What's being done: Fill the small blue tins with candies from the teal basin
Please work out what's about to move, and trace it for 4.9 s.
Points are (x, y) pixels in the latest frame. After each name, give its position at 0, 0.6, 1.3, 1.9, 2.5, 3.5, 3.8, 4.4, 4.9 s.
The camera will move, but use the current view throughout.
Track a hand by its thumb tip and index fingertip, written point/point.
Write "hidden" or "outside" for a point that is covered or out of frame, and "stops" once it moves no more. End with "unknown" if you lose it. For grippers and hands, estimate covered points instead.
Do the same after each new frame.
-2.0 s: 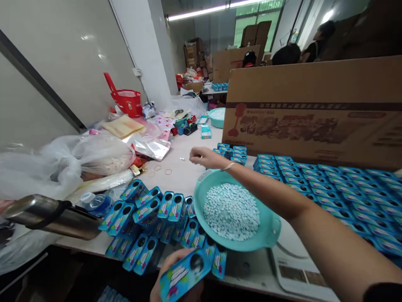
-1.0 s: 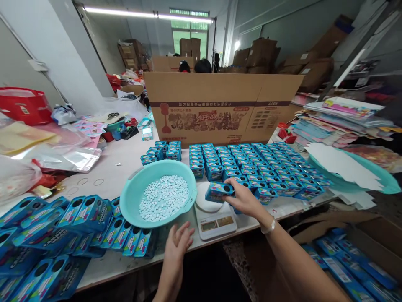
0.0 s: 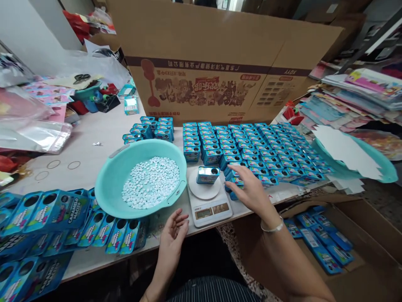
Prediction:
small blue candy tin: (208, 175) (209, 230) (174, 224) (174, 225) (174, 222) (174, 226) (201, 231) (212, 180) (205, 177)
left hand: (188, 221)/(182, 210) (204, 235)/(202, 218) (181, 226)/(173, 218) (181, 227)/(171, 215) (182, 223)/(174, 214) (181, 228)/(176, 218) (200, 232)/(202, 217) (172, 231)/(168, 223) (172, 231)/(169, 224)
right hand: (226, 182)/(225, 165) (219, 238)/(212, 217) (214, 238)/(214, 228) (212, 236)/(214, 226) (227, 222)/(228, 223) (217, 225)/(215, 215) (204, 241)/(194, 214) (215, 181)/(212, 174) (206, 179)/(204, 172)

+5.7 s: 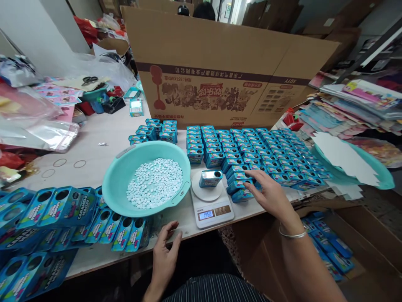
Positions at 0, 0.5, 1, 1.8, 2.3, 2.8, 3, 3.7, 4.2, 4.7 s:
handful of pale blue candies: hidden hidden hidden (210, 158) (228, 163) (226, 163) (227, 162) (241, 161) (237, 158) (222, 161)
left hand: (179, 233)/(176, 224) (182, 231)/(176, 221) (181, 212)/(175, 205) (209, 201)/(208, 189) (218, 175)/(221, 169) (217, 175)/(220, 170) (219, 175)/(220, 170) (212, 175)/(209, 165) (209, 179)/(208, 170) (207, 190)/(199, 173)
right hand: (245, 183)/(242, 173) (207, 176)/(202, 169) (142, 206)/(151, 198) (207, 143)/(208, 150) (237, 145)/(232, 155) (233, 145)/(229, 155) (235, 144)/(232, 155) (244, 149)/(245, 155) (238, 139)/(238, 150) (194, 138)/(193, 140)

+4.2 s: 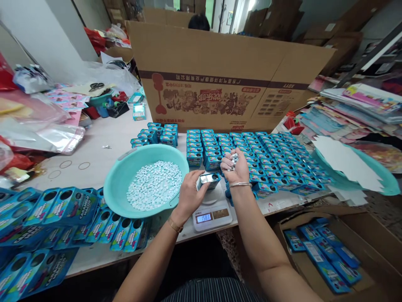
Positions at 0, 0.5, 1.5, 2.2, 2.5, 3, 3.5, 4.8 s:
small blue candy tin: (209, 180) (207, 183) (184, 168) (210, 174) (210, 181) stops
handful of pale blue candies: (234, 161) (219, 164) (192, 170) (228, 168) (237, 172) (236, 169) (236, 167) hidden
left hand: (207, 182)/(206, 173) (205, 193)/(197, 176) (180, 174)/(187, 153) (211, 180)/(207, 170) (210, 185)/(208, 175) (179, 210)/(168, 193) (180, 232)/(177, 221) (182, 228)/(180, 219)
right hand: (235, 143)/(234, 154) (192, 142)/(191, 143) (192, 158)/(190, 161) (229, 160)/(231, 159) (236, 162)/(239, 163) (240, 157)/(236, 160) (239, 152)/(234, 160) (236, 153)/(235, 160)

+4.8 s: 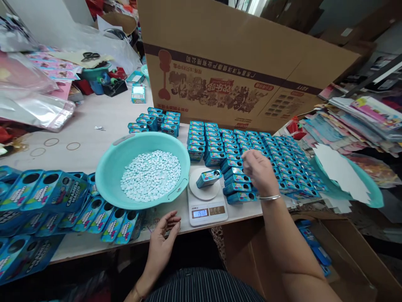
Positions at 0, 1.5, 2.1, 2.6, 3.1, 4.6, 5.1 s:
handful of pale blue candies: hidden hidden hidden hidden hidden (247, 194) (234, 166)
left hand: (179, 223)/(176, 213) (196, 157)/(201, 155) (170, 127)/(171, 116) (170, 131)/(170, 124) (169, 124)/(170, 116) (207, 172)/(208, 146) (213, 180)/(211, 163)
right hand: (245, 153)/(242, 160) (258, 178)/(251, 185) (254, 180)/(244, 188) (251, 179)/(241, 186) (257, 181)/(248, 187) (246, 187)/(251, 183) (241, 153)/(238, 160)

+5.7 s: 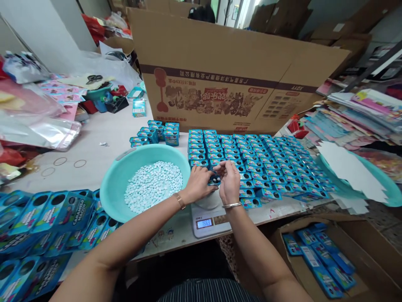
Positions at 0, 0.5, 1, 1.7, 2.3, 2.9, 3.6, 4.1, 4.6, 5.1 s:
small blue candy tin: (212, 180) (198, 192) (198, 192) (198, 192) (213, 181) stops
handful of pale blue candies: hidden hidden hidden (159, 177) (227, 169) (225, 167) (238, 169) (239, 169) (238, 168) (236, 168)
left hand: (217, 187)/(213, 178) (171, 225)/(171, 217) (161, 223)/(164, 223) (172, 229)/(169, 224) (214, 185)/(215, 172) (215, 183)/(216, 175) (215, 192)/(219, 183) (215, 187)/(216, 179) (208, 181)/(206, 170) (212, 187)/(212, 173)
right hand: (228, 160)/(221, 165) (152, 174)/(156, 170) (149, 213)/(152, 204) (157, 164)/(155, 168) (235, 151)/(231, 160) (230, 154)/(229, 162) (240, 157)/(240, 163) stops

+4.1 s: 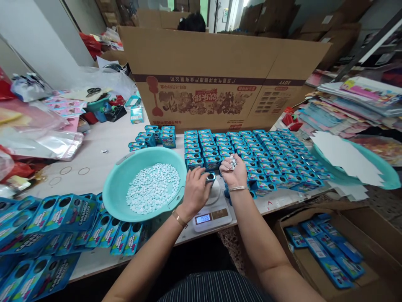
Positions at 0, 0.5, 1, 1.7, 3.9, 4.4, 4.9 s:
small blue candy tin: (209, 179) (205, 180) (207, 178) (212, 176) (87, 149) stops
handful of pale blue candies: (232, 164) (230, 163) (228, 163) (228, 174) hidden hidden (226, 173)
pair of small blue tins: (138, 146) (138, 146) (138, 146) (138, 146) (138, 146) (140, 146) (115, 142)
left hand: (210, 182)/(211, 175) (202, 177)/(200, 166) (208, 183)/(206, 169) (211, 181)/(214, 172) (134, 153)/(139, 143) (135, 153)/(143, 140) (113, 146)/(123, 127)
right hand: (233, 153)/(233, 158) (232, 154)/(233, 159) (231, 153)/(231, 159) (232, 164)/(232, 166) unknown

